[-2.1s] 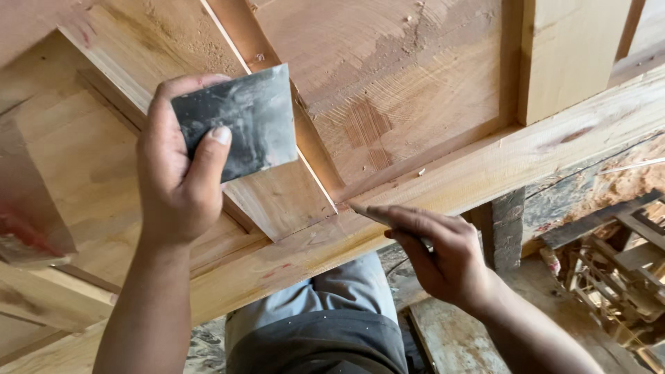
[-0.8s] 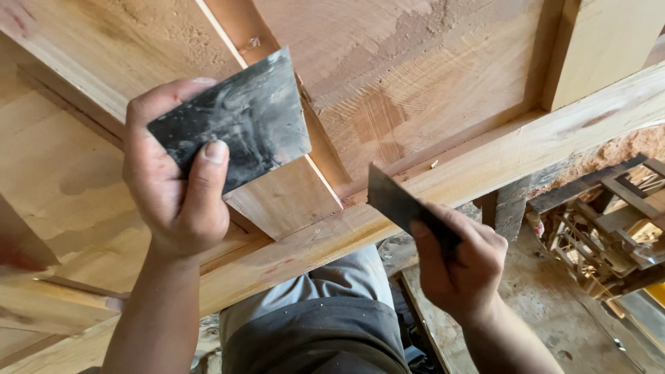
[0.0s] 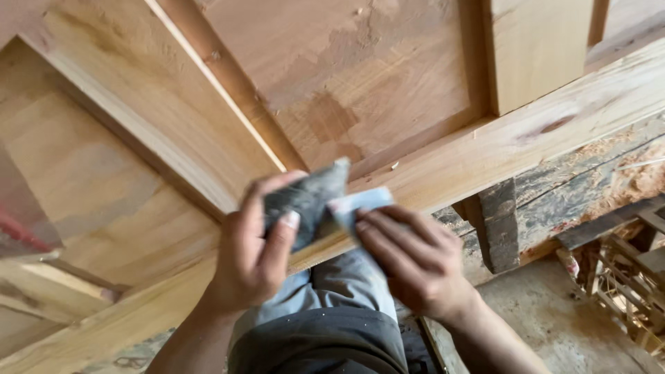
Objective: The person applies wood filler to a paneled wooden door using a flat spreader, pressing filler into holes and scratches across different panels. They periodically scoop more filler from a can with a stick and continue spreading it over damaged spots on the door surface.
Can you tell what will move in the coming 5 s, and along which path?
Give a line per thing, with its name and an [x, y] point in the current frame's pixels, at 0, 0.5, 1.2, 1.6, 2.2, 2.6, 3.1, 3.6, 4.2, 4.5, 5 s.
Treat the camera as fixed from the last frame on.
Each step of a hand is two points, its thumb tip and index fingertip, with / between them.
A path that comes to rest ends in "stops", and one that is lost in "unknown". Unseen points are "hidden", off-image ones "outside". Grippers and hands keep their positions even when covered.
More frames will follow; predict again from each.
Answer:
dark metal spreader with smeared face: [303, 205] [188, 217] [202, 232] [257, 245] [399, 329] [489, 350] [480, 336] [432, 335] [428, 305] [466, 344] [501, 371]
dark metal spreader: [361, 213] [318, 235] [307, 252] [352, 283] [456, 335] outside [565, 252] [523, 244] [524, 314] [527, 284] [541, 276]
left hand: [285, 213]/[292, 181] [168, 235]/[157, 207] [182, 240]/[180, 210] [247, 245]/[248, 229] [384, 338]/[391, 303] [485, 360]/[505, 326] [472, 347]/[481, 331] [425, 352]/[415, 324] [423, 310]/[414, 294] [446, 361]/[438, 337] outside/[490, 345]
right hand: [370, 243]/[363, 227] [324, 261]/[299, 235] [301, 255]/[286, 243] [357, 297]/[349, 283] [456, 341]/[459, 328] outside [576, 251]/[572, 230] [524, 252]/[523, 236] [525, 325]/[531, 314] [535, 290]/[531, 278] [571, 265]/[554, 254]

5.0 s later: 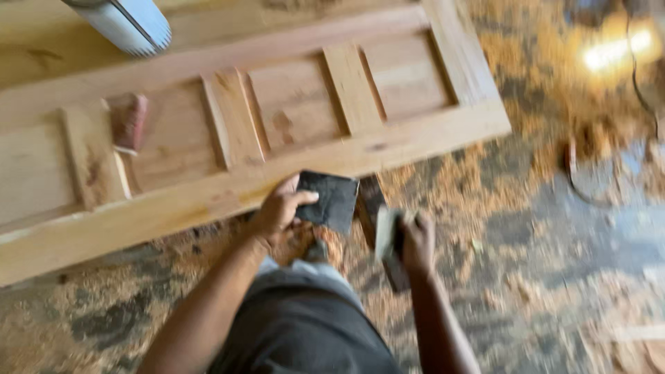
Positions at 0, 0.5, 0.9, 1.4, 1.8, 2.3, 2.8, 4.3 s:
dark metal spreader with smeared face: [327, 202] [313, 197] [334, 223] [333, 234] [300, 203] [284, 188] [171, 153] [117, 134]
dark metal spreader: [390, 233] [425, 251] [396, 227] [383, 231] [423, 236] [312, 222] [243, 164] [100, 144]
white can of wood filler: [127, 23] [127, 23] [127, 23] [127, 23] [127, 23] [127, 23] [127, 23] [114, 9]
left hand: [308, 198]/[317, 171] [305, 195]/[310, 181] [328, 216]/[337, 202] [328, 226]/[338, 223] [296, 202]/[296, 194] [272, 193]/[271, 183] [159, 157]/[166, 148] [87, 153]/[94, 149]
right hand: [396, 214]/[393, 217] [416, 252]/[417, 253] [404, 222]/[401, 218] [386, 221]/[385, 219] [419, 231]/[418, 231] [314, 215]/[311, 205] [245, 161]/[245, 158] [126, 43]/outside

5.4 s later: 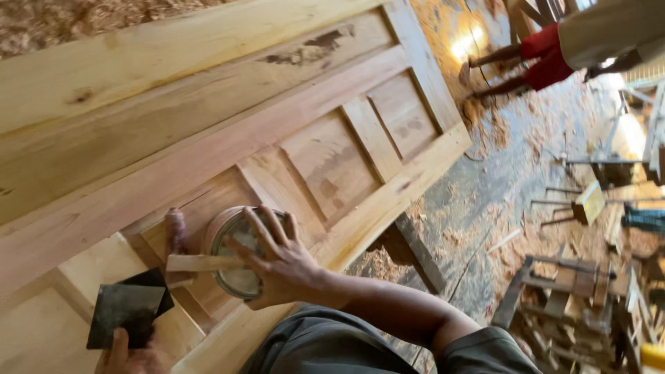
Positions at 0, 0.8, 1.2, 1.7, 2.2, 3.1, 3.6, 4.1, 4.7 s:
dark metal spreader with smeared face: [149, 292] [136, 343] outside [142, 282] [162, 280] [170, 330] [173, 334] [176, 340] [195, 345]
dark metal spreader: [125, 315] outside outside [116, 305] [148, 296] [163, 341] [169, 348] [155, 351] [160, 259]
white can of wood filler: [241, 249] [252, 263] stops
round metal can lid: [250, 252] [252, 261] [252, 261] [252, 261] [244, 250] [263, 189] [234, 170] [206, 151] [206, 151]
flat wooden stick: [220, 263] [217, 262] [247, 226] [263, 243] [266, 206] [274, 148] [213, 162] [310, 246] [271, 274]
left hand: [118, 310]/[134, 303] [97, 363]/[97, 353] outside [114, 319]/[111, 297] [133, 308]/[132, 292] [153, 338]/[157, 331] [160, 346]/[166, 338] [147, 358]/[150, 351] [148, 279]/[152, 258]
right hand: [247, 303]/[222, 234] [228, 273]/[221, 257] [222, 254]/[227, 225] [256, 243]/[257, 233] [280, 217]/[283, 221] [268, 151]/[277, 150] [212, 144]/[220, 148] [333, 243]/[320, 232] [275, 277]/[268, 270]

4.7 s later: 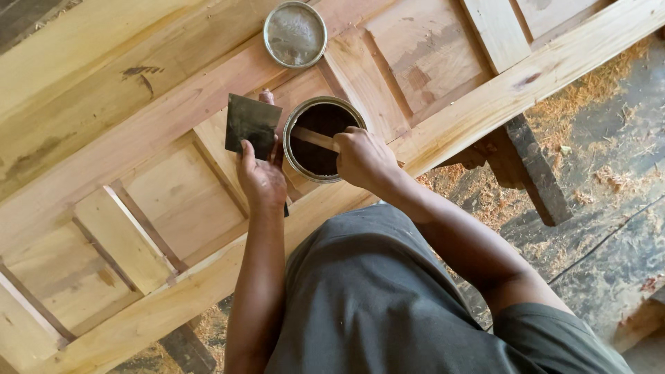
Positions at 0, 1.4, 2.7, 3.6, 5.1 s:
dark metal spreader: [253, 127] [282, 148] [256, 148] [256, 152] [263, 155]
flat wooden stick: [338, 145] [364, 148] [358, 142] [338, 143] [346, 148]
left hand: [243, 140]/[248, 126] [270, 158]/[269, 146] [244, 162]/[248, 150] [247, 165]/[248, 154] [253, 163]/[261, 149]
right hand: [345, 155]/[340, 149] [388, 158]/[378, 143] [373, 148]/[364, 138] [350, 149]/[341, 135] [381, 154]/[368, 151]

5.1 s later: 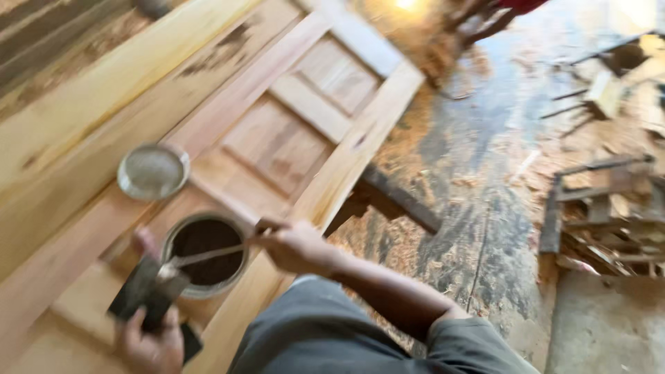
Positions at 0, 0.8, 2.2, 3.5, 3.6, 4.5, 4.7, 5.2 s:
dark metal spreader: [149, 294] [141, 274] [122, 295] [128, 269] [129, 267] [111, 335] [104, 329] [89, 367]
round metal can lid: [153, 171] [153, 171] [153, 171] [153, 171] [153, 171] [189, 163] [219, 166] [202, 244]
flat wooden stick: [229, 250] [217, 252] [232, 231] [217, 257] [217, 246] [221, 129] [254, 151] [202, 287]
left hand: [138, 307]/[144, 289] [134, 297]/[120, 264] [117, 317]/[80, 268] [123, 289]/[117, 274] [121, 290]/[117, 276] [106, 359]/[97, 347] [100, 352]/[95, 339] outside
right hand: [264, 242]/[251, 244] [244, 249]/[223, 246] [251, 227]/[234, 229] [245, 264]/[227, 255] [236, 250]/[222, 243] [195, 153]/[198, 150] [233, 181]/[239, 174] [207, 284]/[210, 283]

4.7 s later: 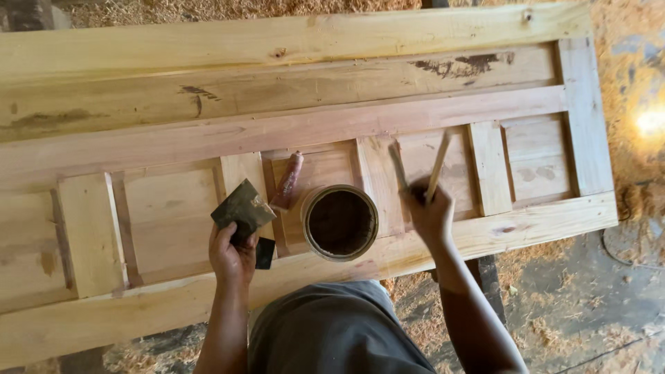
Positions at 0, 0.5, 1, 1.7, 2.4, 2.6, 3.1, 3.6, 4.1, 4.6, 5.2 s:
dark metal spreader with smeared face: [264, 253] [264, 253] [264, 253] [264, 253] [264, 253] [264, 253] [264, 253] [255, 253] [257, 255] [297, 261] [374, 258]
dark metal spreader: [243, 212] [224, 220] [234, 222] [239, 231] [224, 243] [218, 248] [215, 239] [236, 220] [245, 215] [233, 216] [233, 216]
white can of wood filler: [339, 221] [339, 221] [339, 221] [330, 211] [187, 126] [141, 126] [154, 131] stops
round metal can lid: [398, 166] [343, 218] [348, 214] [342, 210] [173, 117] [120, 116] [132, 122] stops
flat wooden stick: [434, 179] [317, 242] [343, 197] [339, 197] [171, 109] [113, 105] [143, 122] stops
red squeeze tube: [288, 181] [288, 181] [288, 181] [288, 181] [288, 181] [288, 181] [288, 181] [288, 181] [288, 181] [293, 184] [327, 227]
left hand: [231, 225]/[234, 214] [207, 240]/[207, 227] [216, 239]/[216, 229] [222, 247]/[221, 237] [203, 258]/[202, 251] [196, 261]/[195, 255] [186, 257]/[190, 245] [219, 225]/[212, 213] [237, 213]/[229, 205] [298, 175]/[284, 161] [342, 234]/[347, 207]
right hand: [400, 187]/[408, 187] [324, 247]/[327, 249] [340, 216]/[350, 214] [318, 246]/[348, 180] [184, 174]/[155, 84] [125, 169]/[95, 75] [136, 150]/[114, 69] [246, 263]/[273, 241] [255, 257]/[278, 234] [302, 267]/[305, 257] [383, 248]/[380, 245]

